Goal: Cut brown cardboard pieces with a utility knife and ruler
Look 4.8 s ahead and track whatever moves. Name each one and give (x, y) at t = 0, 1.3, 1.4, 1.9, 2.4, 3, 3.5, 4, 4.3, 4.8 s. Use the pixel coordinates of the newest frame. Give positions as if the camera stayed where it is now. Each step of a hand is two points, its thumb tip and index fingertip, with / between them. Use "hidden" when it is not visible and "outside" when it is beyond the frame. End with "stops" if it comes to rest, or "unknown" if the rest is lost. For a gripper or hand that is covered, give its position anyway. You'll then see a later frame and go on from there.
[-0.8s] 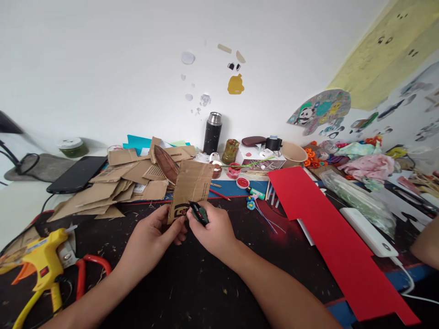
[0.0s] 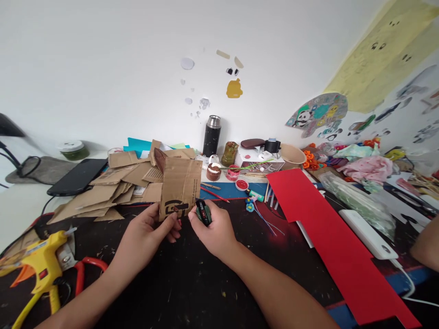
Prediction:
brown painted cardboard piece with a slot: (180, 186) (191, 194) (193, 194) (174, 183) (168, 181) (184, 195) (196, 194) (192, 192) (191, 194) (178, 187)
green and black utility knife: (204, 213) (197, 217) (196, 219) (206, 212) (205, 215) (209, 217) (207, 223) (216, 216) (216, 215) (210, 218)
left hand: (183, 213)/(177, 217) (186, 222)/(182, 222) (185, 222)/(181, 225) (179, 208)/(173, 215) (175, 205)/(169, 213) (169, 216)/(170, 211) (182, 225)/(184, 218) (164, 205)/(164, 197) (171, 204)/(173, 212) (168, 201)/(161, 215)
right hand: (191, 213)/(192, 215) (188, 221)/(188, 212) (188, 221)/(188, 212) (193, 211)/(198, 214) (188, 209)/(197, 218) (198, 204)/(196, 203) (197, 207)/(201, 211) (208, 192)/(211, 204) (205, 194)/(211, 205) (198, 200)/(202, 207)

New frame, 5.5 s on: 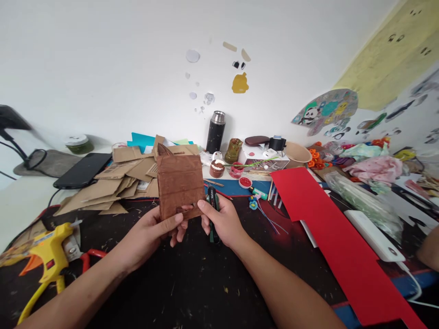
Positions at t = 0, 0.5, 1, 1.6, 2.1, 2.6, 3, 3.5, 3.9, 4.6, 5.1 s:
brown painted cardboard piece with a slot: (181, 186) (181, 186) (180, 187) (172, 177) (186, 185) (188, 187) (189, 188) (186, 186) (184, 185) (186, 187) (188, 189)
green and black utility knife: (213, 215) (213, 214) (212, 214) (214, 211) (206, 210) (202, 213) stops
left hand: (186, 213)/(192, 211) (187, 214)/(187, 211) (188, 215)/(188, 214) (177, 199)/(170, 207) (181, 212)/(178, 204) (185, 218)/(180, 211) (185, 218)/(180, 212) (186, 220)/(178, 211) (184, 215)/(176, 207) (187, 218)/(176, 209) (184, 219)/(177, 208)
right hand: (197, 199)/(205, 209) (197, 199)/(204, 210) (195, 201)/(203, 211) (198, 198)/(201, 204) (193, 211)/(189, 209) (191, 212)/(186, 208) (190, 212)/(189, 208) stops

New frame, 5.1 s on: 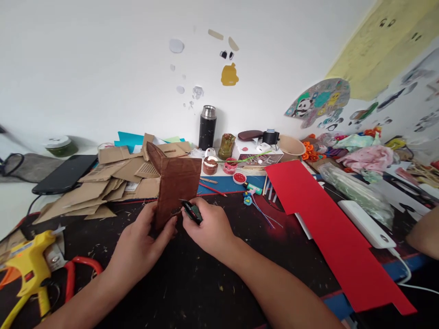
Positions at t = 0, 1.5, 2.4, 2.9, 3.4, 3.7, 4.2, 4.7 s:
brown painted cardboard piece with a slot: (178, 188) (180, 191) (176, 197) (185, 187) (179, 195) (176, 196) (172, 200) (172, 201)
green and black utility knife: (193, 212) (207, 211) (199, 219) (207, 209) (207, 221) (207, 223) (205, 226) (205, 226)
left hand: (175, 219)/(167, 209) (170, 210)/(168, 208) (175, 213)/(169, 210) (170, 211)/(169, 213) (165, 215)/(172, 212) (169, 217)/(172, 214) (168, 222)/(170, 216) (169, 224)/(170, 217)
right hand: (182, 213)/(183, 206) (193, 195)/(200, 204) (180, 217)/(182, 210) (188, 201)/(199, 208) (191, 197)/(201, 206) (189, 198)/(200, 208) (187, 203)/(197, 212) (186, 203)/(196, 213)

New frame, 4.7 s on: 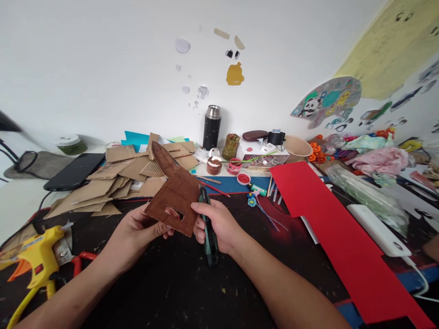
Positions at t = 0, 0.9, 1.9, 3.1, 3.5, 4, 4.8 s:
brown painted cardboard piece with a slot: (176, 200) (179, 197) (183, 193) (171, 184) stops
green and black utility knife: (208, 227) (209, 223) (209, 212) (207, 220) (205, 220) (205, 218) (207, 217)
left hand: (172, 223)/(173, 217) (179, 216)/(176, 221) (157, 190)/(169, 193) (173, 204)/(172, 200) (173, 205)/(172, 201) (172, 204)/(165, 202) (181, 215)/(179, 213)
right hand: (189, 203)/(199, 213) (191, 200)/(200, 210) (190, 200)/(202, 207) (188, 203)/(191, 207) (185, 206)/(191, 210) (186, 204)/(196, 208) (188, 201)/(198, 206)

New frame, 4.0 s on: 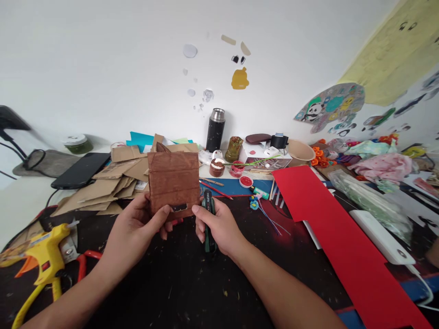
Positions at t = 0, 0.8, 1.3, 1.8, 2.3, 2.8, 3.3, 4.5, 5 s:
brown painted cardboard piece with a slot: (174, 185) (175, 184) (168, 185) (164, 187) (171, 184) (167, 186) (168, 192) (142, 218) (146, 217)
green and black utility knife: (209, 220) (211, 219) (209, 211) (206, 214) (209, 212) (209, 219) (213, 218) (206, 225) (205, 226)
left hand: (177, 206)/(170, 203) (185, 217)/(183, 215) (186, 214)/(181, 216) (184, 215)/(179, 213) (182, 210)/(179, 210) (186, 214)/(180, 218) (178, 235)/(188, 224) (170, 235)/(170, 219) unknown
right hand: (191, 206)/(200, 210) (193, 203)/(202, 208) (191, 209)/(199, 217) (188, 212)/(194, 218) (190, 209)/(198, 218) (191, 205)/(198, 210) (197, 202)/(206, 213) (185, 214)/(196, 220) (185, 213)/(197, 220)

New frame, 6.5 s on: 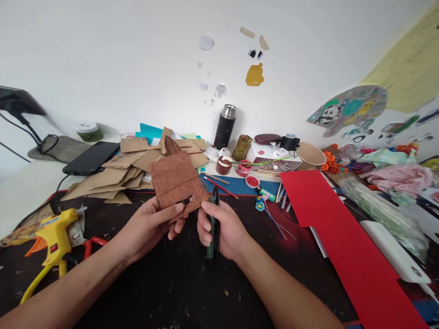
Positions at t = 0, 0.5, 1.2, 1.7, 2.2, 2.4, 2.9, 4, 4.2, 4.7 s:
brown painted cardboard piece with a slot: (178, 184) (183, 188) (182, 190) (184, 195) (186, 196) (188, 196) (187, 196) (172, 191) (178, 199) (190, 188)
green and black utility knife: (213, 224) (211, 229) (209, 228) (210, 231) (210, 235) (209, 233) (209, 234) (214, 220) (216, 219) (220, 211)
left hand: (187, 205)/(183, 212) (188, 209)/(187, 209) (187, 209)/(188, 209) (180, 192)/(181, 195) (184, 198)/(186, 194) (184, 199)/(186, 193) (184, 199)/(185, 196) (172, 190)/(169, 190) (179, 199)/(176, 193) (173, 187)/(177, 194)
right hand: (201, 200)/(205, 214) (202, 206)/(208, 220) (204, 204)/(207, 218) (210, 198)/(207, 212) (211, 198)/(209, 210) (211, 197)/(211, 213) (212, 196)/(205, 207) (215, 189)/(205, 198) (210, 192)/(205, 203) (207, 191)/(213, 201)

